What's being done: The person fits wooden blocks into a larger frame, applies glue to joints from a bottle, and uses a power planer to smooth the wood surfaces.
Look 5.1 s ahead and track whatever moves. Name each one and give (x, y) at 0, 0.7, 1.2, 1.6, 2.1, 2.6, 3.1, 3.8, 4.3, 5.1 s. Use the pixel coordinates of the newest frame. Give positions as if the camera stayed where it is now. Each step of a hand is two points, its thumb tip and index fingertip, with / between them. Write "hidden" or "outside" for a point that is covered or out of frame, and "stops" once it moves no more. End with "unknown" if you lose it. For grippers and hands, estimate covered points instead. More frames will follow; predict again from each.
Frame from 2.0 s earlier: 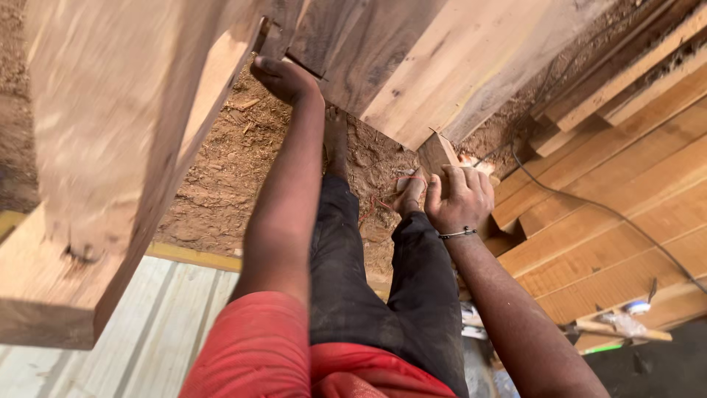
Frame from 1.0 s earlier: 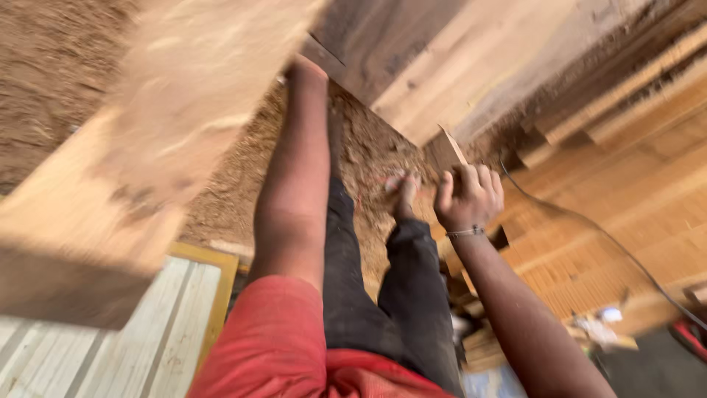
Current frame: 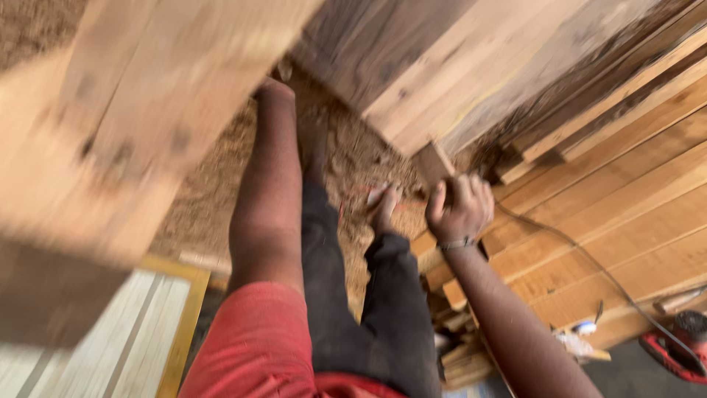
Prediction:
small wooden block: (309, 54) (309, 54) (309, 54) (309, 54) (309, 54) (290, 37) (300, 46) hidden hidden hidden
slatted wooden frame: (155, 99) (194, 106) (143, 90) (290, 2) stops
left hand: (235, 57)/(256, 56) (244, 18)/(252, 32) (270, 22)/(280, 26) (309, 143)/(305, 142) (323, 185)/(317, 177) (322, 36)/(295, 43) (320, 46)/(284, 61) (317, 30)/(270, 33) (371, 147)/(345, 118) (360, 258)/(344, 239)
right hand: (440, 185)/(446, 185) (445, 201)/(448, 200) (444, 196)/(449, 193) (445, 187)/(446, 186) (447, 183)/(446, 180) (451, 181)/(449, 180) (446, 188)/(448, 187) (446, 184)/(458, 156) (457, 188)/(466, 183) (603, 250)/(604, 248)

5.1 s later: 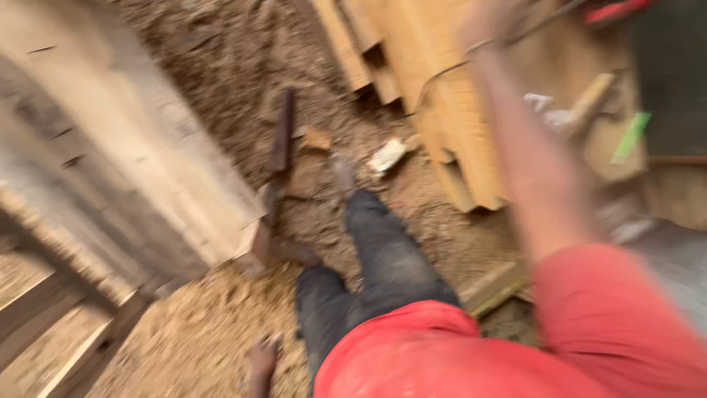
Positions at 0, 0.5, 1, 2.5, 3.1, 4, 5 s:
wide chisel with wooden handle: hidden hidden (224, 253) hidden hidden hidden (194, 248)
slatted wooden frame: (61, 315) (61, 315) (61, 315) (83, 341) (49, 374) outside outside
left hand: (280, 325)/(277, 321) (306, 301)/(296, 295) (263, 292)/(262, 289) (185, 268)/(199, 262) (193, 272)/(205, 263) (190, 263)/(193, 266) (192, 266)/(193, 271)
right hand: (399, 103)/(406, 95) (476, 40)/(480, 37) (235, 270)/(232, 251) (157, 258)/(157, 251) (209, 247)/(210, 237) (211, 248)/(214, 240) (195, 259)/(190, 253)

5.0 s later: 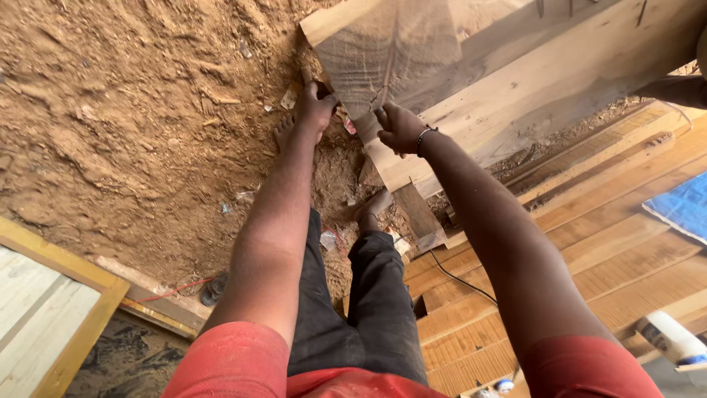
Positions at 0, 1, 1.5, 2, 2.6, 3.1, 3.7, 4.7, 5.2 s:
small wooden block: hidden (333, 74) (311, 111) (420, 277) (537, 389) (620, 392) hidden outside outside
wide chisel with wooden handle: (379, 113) (359, 105) (372, 110) (503, 307) outside outside (647, 394) (630, 394) (630, 394)
red power saw with metal base: (571, 385) (571, 385) (571, 385) (571, 385) (571, 385) (571, 385) (570, 386) outside outside
left hand: (337, 92)/(314, 78) (328, 93)/(315, 80) (326, 115)/(320, 113) (417, 295)/(422, 281) outside/(534, 386) (609, 395)/(619, 390) (625, 386)/(636, 387) outside outside
right hand: (383, 131)/(382, 117) (373, 129)/(376, 122) (396, 131)/(395, 126) (472, 326)/(470, 315) outside outside outside/(551, 395) outside outside

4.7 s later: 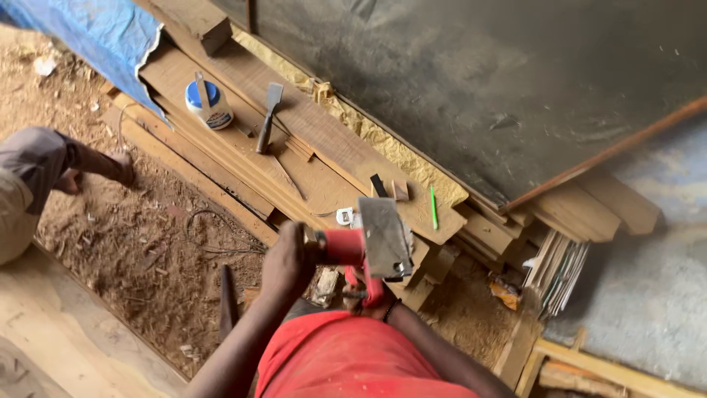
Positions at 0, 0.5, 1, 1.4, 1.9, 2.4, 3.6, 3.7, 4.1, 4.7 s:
small wooden block: (313, 238) (338, 227) (379, 228) (398, 217) (412, 217) (405, 218) (407, 216) (406, 216) (406, 218) (401, 221)
red power saw with metal base: (369, 245) (377, 237) (363, 234) (349, 232) (349, 237) (356, 241) (346, 236) (345, 235) (342, 236) (338, 232)
left hand: (317, 239)/(301, 227) (325, 242)/(340, 208) (358, 239)/(372, 225) (375, 227)/(386, 218) (390, 231)/(401, 219) (384, 233)/(393, 220) (386, 229)/(394, 222) (385, 228)/(393, 222) (384, 231)/(394, 223) (381, 236)/(389, 225)
right hand: (360, 278)/(355, 269) (357, 266)/(348, 273) (350, 267)/(340, 265) (342, 268)/(336, 272) (332, 271)/(330, 282) (337, 278)/(332, 284) (329, 270)/(317, 289) (329, 269)/(315, 289) (329, 264)/(311, 285) (328, 262)/(327, 275)

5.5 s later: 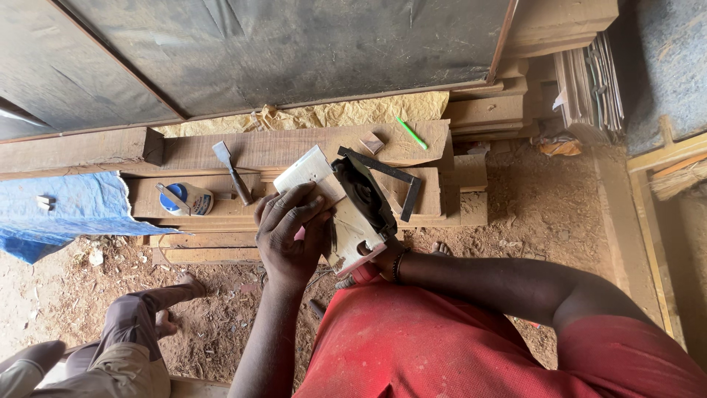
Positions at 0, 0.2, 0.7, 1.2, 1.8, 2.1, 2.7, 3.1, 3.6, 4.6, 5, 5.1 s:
small wooden block: (328, 191) (328, 193) (337, 192) (348, 213) (286, 251) (286, 264) (260, 269) (256, 255) (242, 237) outside outside outside
red power saw with metal base: (346, 216) (345, 214) (347, 212) (346, 208) (353, 218) (332, 219) (282, 146) (277, 145) (268, 151) stops
left hand: (329, 212)/(319, 202) (329, 214)/(319, 203) (338, 214)/(328, 203) (344, 234)/(338, 220) (289, 265)/(277, 250) (285, 271)/(282, 262) (260, 273)/(259, 270) (256, 258)/(255, 256) (252, 244)/(238, 237) outside outside outside
right hand: (358, 245)/(358, 252) (358, 245)/(363, 257) (362, 244)/(364, 250) (367, 237)/(364, 236) (383, 239)/(387, 243) (369, 222)/(366, 227) (301, 141)/(306, 152) (302, 140)/(304, 149) (292, 137)/(311, 132) outside outside outside

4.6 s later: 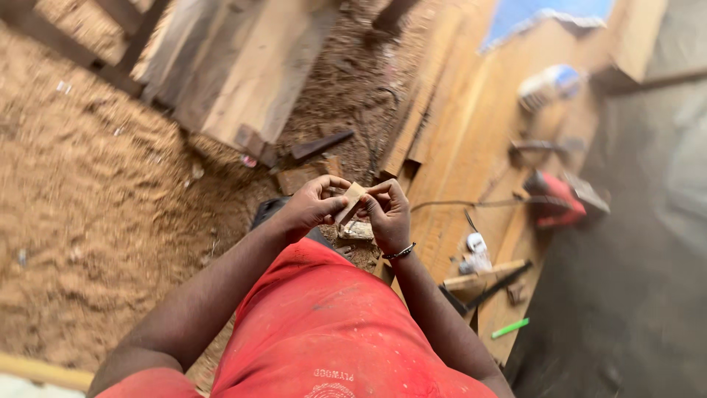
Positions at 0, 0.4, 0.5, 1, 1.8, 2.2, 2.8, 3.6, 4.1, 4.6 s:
small wooden block: (350, 202) (201, 169) (185, 157) (177, 120) (179, 122) (177, 117) stops
left hand: (343, 199)/(347, 189) (199, 168)/(199, 168) (181, 156)/(179, 158) (175, 122)/(174, 125) (179, 121)/(177, 123) (180, 119)/(177, 121) (186, 118)/(173, 121) (191, 117)/(163, 122) (187, 114)/(167, 122) (174, 126)/(165, 121)
right hand: (366, 193)/(369, 192) (258, 137)/(265, 134) (240, 123)/(250, 116) (219, 122)/(237, 117) (220, 121)/(237, 120) (222, 123)/(241, 123) stops

